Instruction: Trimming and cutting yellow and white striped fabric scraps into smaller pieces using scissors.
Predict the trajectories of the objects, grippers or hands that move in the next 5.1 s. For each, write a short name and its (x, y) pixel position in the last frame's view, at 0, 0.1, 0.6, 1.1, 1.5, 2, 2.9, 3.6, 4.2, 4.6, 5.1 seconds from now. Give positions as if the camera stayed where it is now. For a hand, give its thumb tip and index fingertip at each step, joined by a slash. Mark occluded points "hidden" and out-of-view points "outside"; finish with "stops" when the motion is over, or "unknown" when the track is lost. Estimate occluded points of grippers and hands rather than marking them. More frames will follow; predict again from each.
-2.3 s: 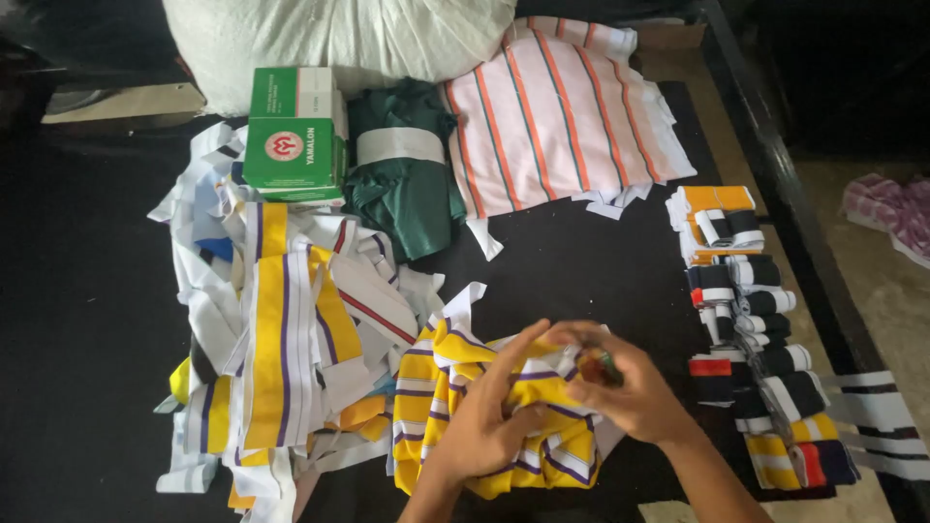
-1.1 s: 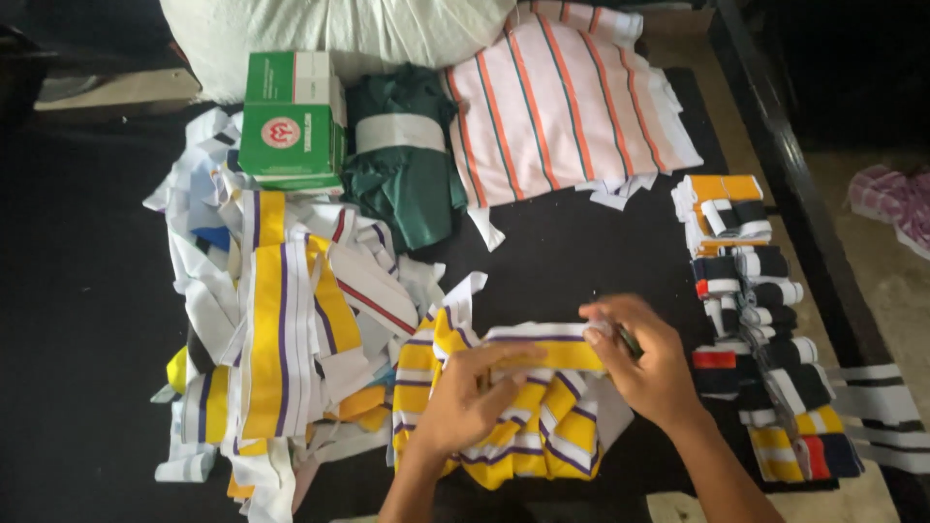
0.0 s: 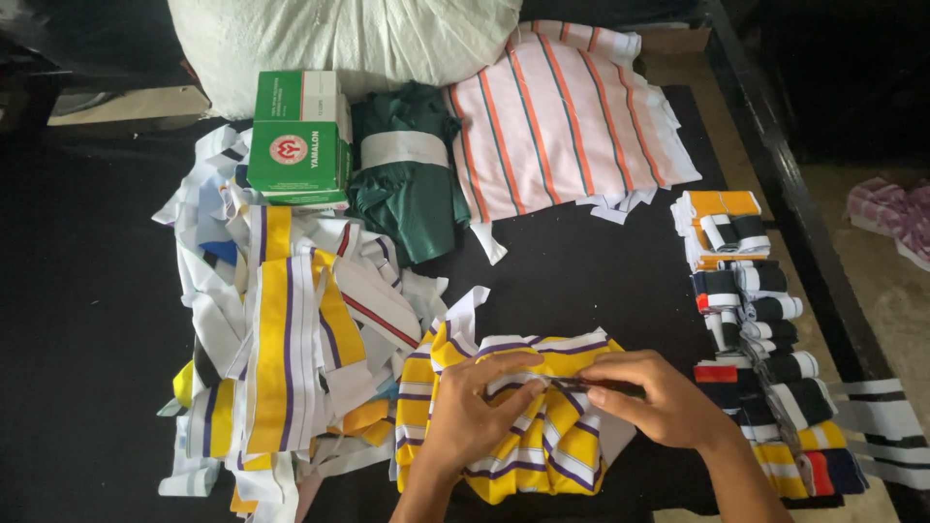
left hand: (543, 383)/(541, 357) (544, 383)/(542, 357) (545, 393)/(550, 363) (548, 389)/(550, 361) (551, 394)/(554, 365) (546, 391)/(550, 360) (552, 396)/(557, 365) (557, 398)/(559, 364) (542, 397)/(550, 376) stops
right hand: (589, 395)/(569, 382) (589, 393)/(570, 380) (579, 396)/(562, 375) (580, 395)/(564, 376) (576, 398)/(560, 373) (581, 395)/(566, 385) (582, 396)/(569, 389) (580, 398)/(568, 393) (584, 403)/(566, 383) (575, 409)/(560, 397) (583, 405)/(566, 387)

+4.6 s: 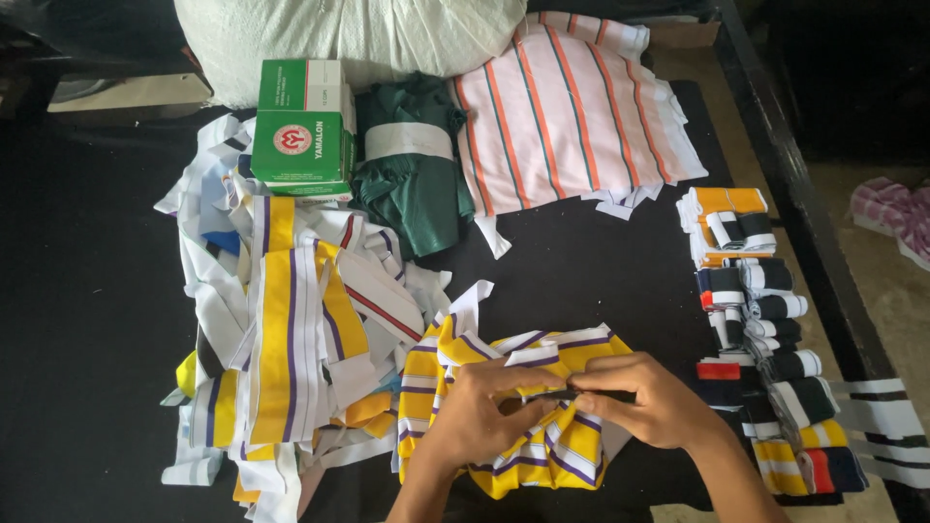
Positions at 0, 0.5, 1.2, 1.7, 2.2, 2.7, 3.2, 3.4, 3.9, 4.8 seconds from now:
small thread snip scissors: (589, 394) (593, 390) (591, 392) (592, 399) (592, 399) (602, 397) (596, 379) (611, 371) (621, 358) (590, 391)
left hand: (553, 402)/(565, 376) (549, 398)/(559, 371) (551, 401)/(562, 374) (561, 410)/(575, 382) (563, 411)/(575, 381) (549, 405)/(565, 375) (530, 405)/(551, 357) (524, 388)/(530, 353) (517, 375)/(508, 374) (522, 383)/(530, 373)
right hand: (578, 403)/(563, 391) (586, 399)/(568, 382) (585, 403)/(565, 384) (576, 408)/(583, 419) (578, 410)/(577, 419) (594, 412)/(569, 399) (560, 394)/(547, 379) (579, 385)/(603, 397) (590, 376)/(595, 371) (577, 404)/(562, 403)

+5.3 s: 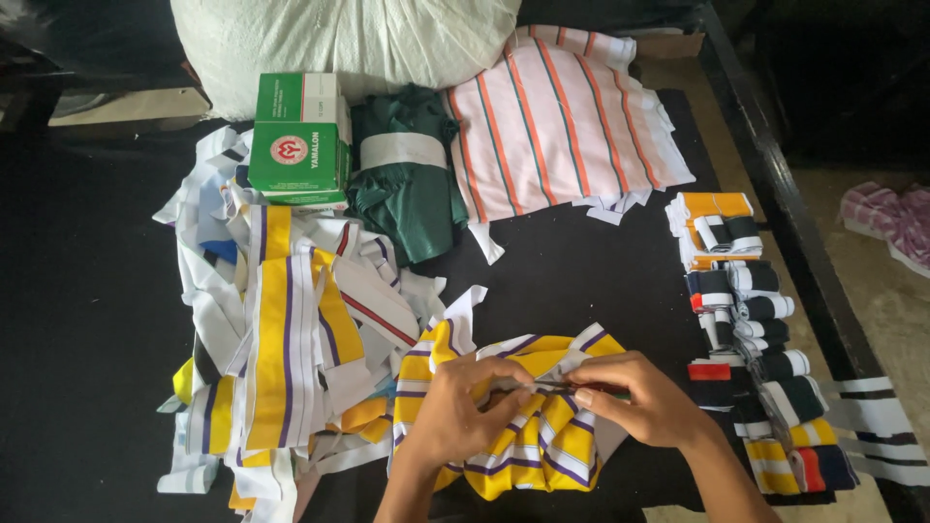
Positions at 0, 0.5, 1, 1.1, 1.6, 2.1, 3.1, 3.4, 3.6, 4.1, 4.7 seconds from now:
small thread snip scissors: (584, 388) (581, 393) (580, 392) (580, 391) (579, 392) (582, 391) (577, 395) (577, 392) (579, 392) (581, 392) (607, 359)
left hand: (530, 393)/(534, 382) (542, 405)/(548, 383) (542, 402)/(551, 381) (540, 400)/(551, 378) (545, 403)/(557, 379) (542, 402)/(553, 378) (547, 407)/(560, 380) (544, 403)/(558, 379) (541, 404)/(557, 377) (543, 406)/(559, 377) (533, 392)/(554, 376)
right hand: (575, 398)/(558, 394) (570, 402)/(555, 397) (570, 402)/(554, 383) (571, 401)/(554, 384) (568, 405)/(553, 390) (573, 401)/(557, 379) (565, 405)/(549, 392) (567, 401)/(552, 392) (569, 404)/(550, 389) (571, 403)/(554, 382) (585, 396)/(562, 354)

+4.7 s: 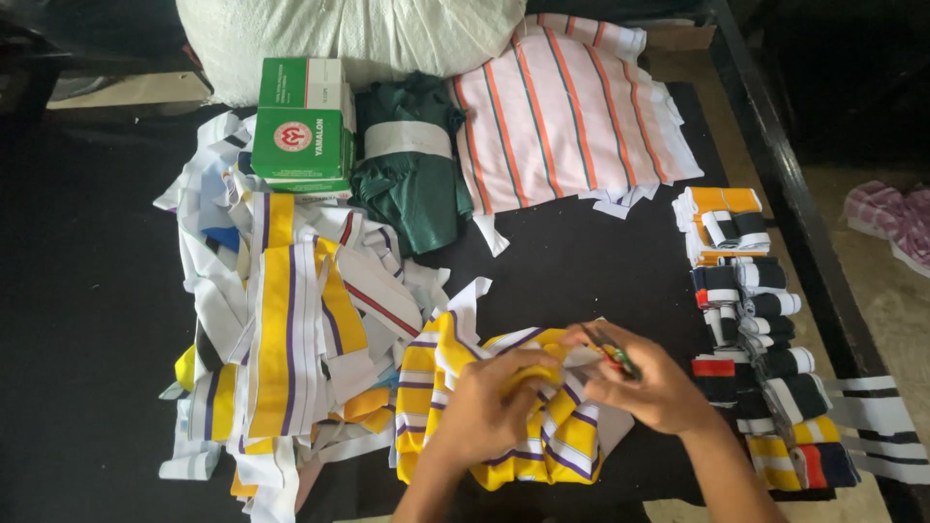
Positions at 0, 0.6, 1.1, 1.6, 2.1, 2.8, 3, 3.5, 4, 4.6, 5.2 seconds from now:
small thread snip scissors: (612, 353) (634, 365) (633, 346) (618, 352) (618, 346) (597, 376) stops
left hand: (537, 385)/(558, 370) (492, 360)/(499, 328) (528, 356)/(534, 334) (543, 378)/(548, 362) (547, 366)/(546, 355) (545, 372)/(554, 352) (550, 377)/(557, 357) (557, 387)/(568, 362) stops
right hand: (589, 390)/(566, 347) (603, 386)/(611, 391) (603, 366)/(616, 369) (590, 364)/(590, 363) (589, 348)/(581, 323) (589, 386)/(573, 382) (592, 386)/(571, 378) (590, 387)/(572, 369) stops

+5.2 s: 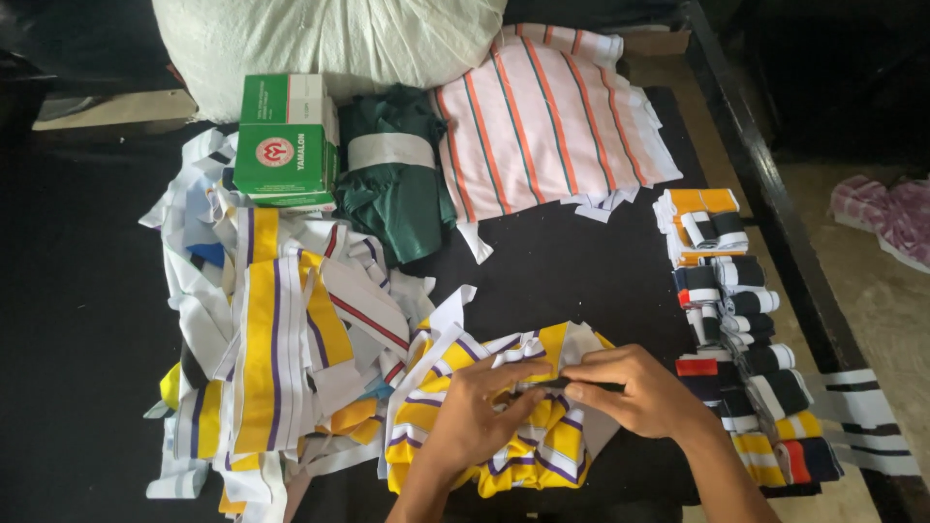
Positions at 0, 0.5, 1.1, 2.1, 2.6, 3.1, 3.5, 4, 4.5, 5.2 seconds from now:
left hand: (543, 390)/(553, 362) (546, 392)/(557, 362) (544, 395)/(555, 363) (538, 392)/(548, 359) (541, 391)/(547, 357) (541, 391)/(549, 357) (522, 378)/(539, 360) (538, 383)/(539, 360) (536, 379)/(538, 356) (534, 377)/(534, 352)

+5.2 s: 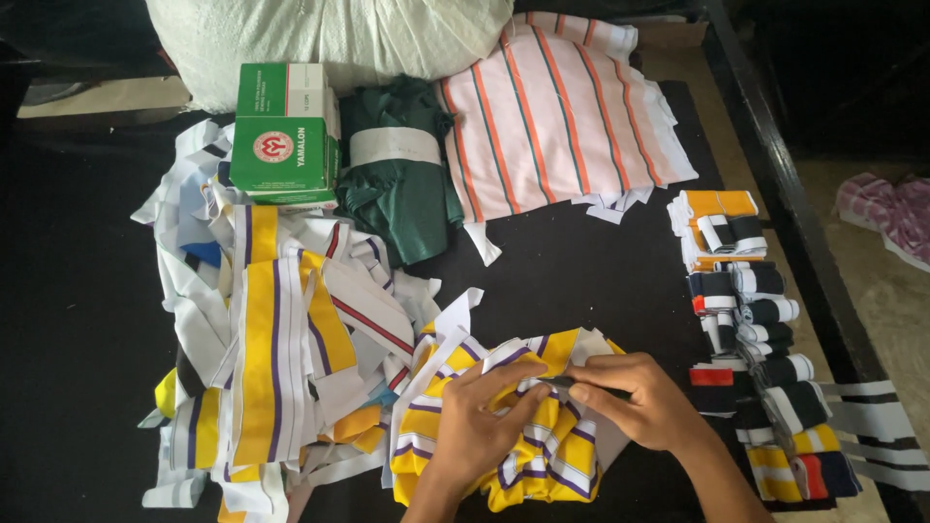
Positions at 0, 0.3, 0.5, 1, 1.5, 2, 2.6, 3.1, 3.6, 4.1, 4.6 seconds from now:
left hand: (546, 389)/(546, 362) (550, 392)/(552, 367) (548, 391)/(550, 366) (552, 397)/(555, 369) (554, 396)/(555, 368) (556, 401)/(560, 371) (543, 392)/(552, 370) (543, 395)/(547, 374) (551, 405)/(556, 374) stops
right hand: (575, 392)/(558, 376) (570, 396)/(553, 379) (571, 396)/(557, 388) (570, 399)/(553, 386) (574, 398)/(558, 390) (570, 400)/(551, 391) (576, 398)/(555, 383) (577, 399)/(560, 384) (573, 407)/(555, 391) stops

